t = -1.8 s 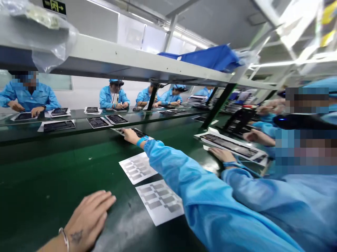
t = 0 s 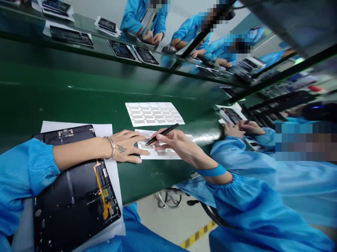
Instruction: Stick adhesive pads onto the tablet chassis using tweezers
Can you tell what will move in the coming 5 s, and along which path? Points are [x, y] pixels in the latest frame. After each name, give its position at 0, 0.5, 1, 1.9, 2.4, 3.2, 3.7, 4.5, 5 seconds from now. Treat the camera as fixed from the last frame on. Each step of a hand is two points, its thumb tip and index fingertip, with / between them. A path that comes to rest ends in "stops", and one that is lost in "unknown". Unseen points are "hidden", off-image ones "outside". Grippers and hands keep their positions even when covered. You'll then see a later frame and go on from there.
black tweezers: [162, 134] [160, 134] [163, 136] [95, 120] [94, 120] [94, 119] [93, 118] [89, 127] [89, 131]
black tablet chassis on white liner: [76, 190] [76, 190] [76, 190] [87, 196] [85, 197] [84, 195] [83, 191] stops
small silver adhesive pad: hidden hidden [146, 146] [85, 139] [86, 140] [85, 140] [84, 139] [81, 139] [79, 140]
left hand: [140, 161]/[148, 155] [142, 161]/[149, 156] [141, 162]/[149, 157] [72, 145]/[77, 144] [72, 145]/[77, 145] [70, 144]/[76, 144] [67, 143]/[76, 141] stops
right hand: [155, 136]/[151, 140] [152, 136]/[153, 141] [156, 136]/[156, 140] [86, 120]/[94, 131] [86, 120]/[94, 132] [84, 119]/[91, 130] [82, 118]/[89, 128] [77, 129]/[80, 136] [77, 134]/[77, 138]

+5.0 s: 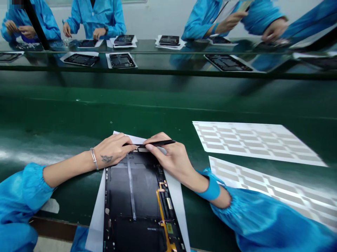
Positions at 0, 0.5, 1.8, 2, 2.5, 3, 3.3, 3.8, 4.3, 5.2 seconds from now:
black tweezers: [157, 143] [180, 138] [178, 138] [177, 139] [179, 131] [163, 144] [165, 147] [184, 140] [176, 155] [162, 156]
left hand: [129, 150]/[135, 149] [129, 151]/[139, 150] [131, 151]/[140, 150] [130, 152]/[139, 150] [141, 158]/[153, 149] [132, 154]/[139, 152] [132, 155]/[138, 153] [138, 148]/[136, 148] [155, 148]/[151, 144] [135, 146]/[137, 138]
right hand: [146, 145]/[141, 148] [170, 136]/[168, 141] [165, 138]/[163, 143] [165, 140]/[163, 146] [167, 133]/[162, 136] [153, 146]/[150, 153] [155, 150]/[151, 149] [173, 140]/[168, 145] [167, 152]/[157, 146] [154, 152]/[144, 147]

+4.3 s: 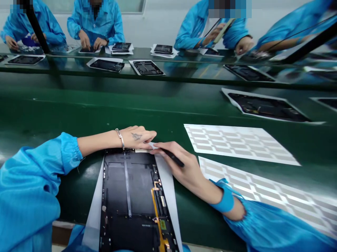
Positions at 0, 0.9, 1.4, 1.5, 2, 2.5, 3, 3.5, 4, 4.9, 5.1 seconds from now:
black tweezers: [170, 155] [157, 156] [241, 75] [236, 79] [220, 97] [194, 128] [269, 171] [254, 166] [247, 160] [203, 140] [156, 129]
black tablet chassis on white liner: [135, 202] [128, 202] [118, 128] [107, 100] [77, 78] [40, 90] stops
black tablet chassis on white liner: [266, 107] [266, 107] [266, 107] [266, 107] [254, 92] [161, 116] [131, 187] [129, 195] [129, 195] [136, 193] [137, 196]
small silver adhesive pad: hidden hidden hidden hidden hidden hidden hidden hidden [219, 173] [176, 152] [143, 147]
left hand: [151, 149]/[147, 145] [132, 147]/[134, 139] [103, 97]/[102, 101] [89, 83]/[88, 89] [71, 71]/[72, 72] [152, 126]/[155, 126] outside/[156, 234] [201, 185]/[217, 181] [201, 183]/[217, 183] [127, 143]/[128, 141] [124, 147]/[129, 145]
right hand: [161, 152]/[152, 147] [149, 152]/[140, 148] [223, 81]/[224, 77] [224, 83]/[225, 80] [199, 92]/[205, 87] [182, 126]/[174, 117] [257, 167]/[242, 166] [240, 163]/[229, 166] [234, 158]/[225, 167] [198, 134]/[191, 141] [147, 128]/[150, 137]

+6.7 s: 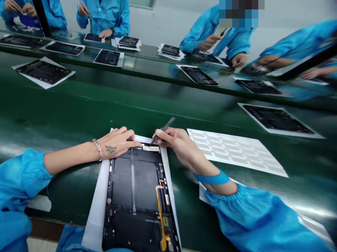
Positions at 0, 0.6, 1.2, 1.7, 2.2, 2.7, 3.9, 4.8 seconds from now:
black tweezers: [163, 130] [161, 138] [159, 144] [178, 136] [181, 140] [191, 136] [174, 148] [183, 146]
left hand: [128, 145]/[139, 146] [126, 146]/[137, 145] [127, 146]/[137, 145] [132, 145]/[136, 146] [136, 146]/[147, 147] [141, 146]/[157, 148] [130, 146]/[140, 151] [130, 147]/[139, 150]
right hand: [153, 130]/[154, 139] [153, 137]/[149, 143] [150, 144]/[145, 147] [166, 136]/[161, 141] [171, 138]/[167, 145] [179, 134]/[171, 137] [164, 148]/[160, 151] [170, 146]/[169, 155]

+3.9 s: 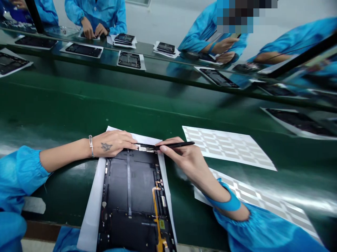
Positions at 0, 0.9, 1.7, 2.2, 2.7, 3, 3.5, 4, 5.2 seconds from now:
black tweezers: [170, 146] [178, 144] [198, 137] [187, 146] [161, 158] [158, 157] [154, 159] [151, 157] [215, 135]
black tablet chassis on white liner: [134, 202] [138, 203] [140, 202] [140, 203] [136, 206] [130, 208] [129, 210] [129, 211] [105, 72]
left hand: [125, 145]/[136, 150] [126, 146]/[135, 148] [137, 144]/[141, 144] [151, 145]/[149, 141] [135, 144]/[145, 136] [135, 146]/[147, 134] [136, 143]/[148, 135] [137, 143]/[149, 133] [90, 68]/[84, 60]
right hand: [159, 146]/[156, 149] [165, 144]/[164, 153] [184, 135]/[179, 135] [175, 144]/[169, 140] [154, 157]/[145, 152] [154, 157]/[146, 152] [149, 156]/[141, 150] [147, 156]/[137, 151] [207, 130]/[192, 126]

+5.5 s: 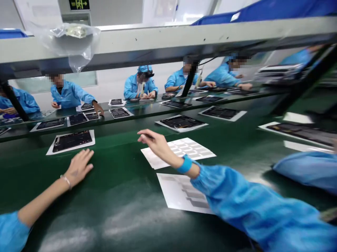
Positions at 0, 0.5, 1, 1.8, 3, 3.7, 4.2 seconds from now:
black tweezers: [149, 137] hidden hidden [215, 171] [184, 165] [186, 154] [134, 166]
black tablet chassis on white liner: [181, 122] [165, 124] [153, 125] [107, 240] [109, 232] [109, 232] [116, 250]
small silver adhesive pad: hidden hidden hidden hidden [178, 180] [173, 170] [126, 183]
left hand: [90, 163]/[92, 152] [101, 180]/[107, 167] [106, 168]/[110, 157] outside [174, 194]/[180, 187] [173, 197]/[180, 186] [107, 190]/[108, 185]

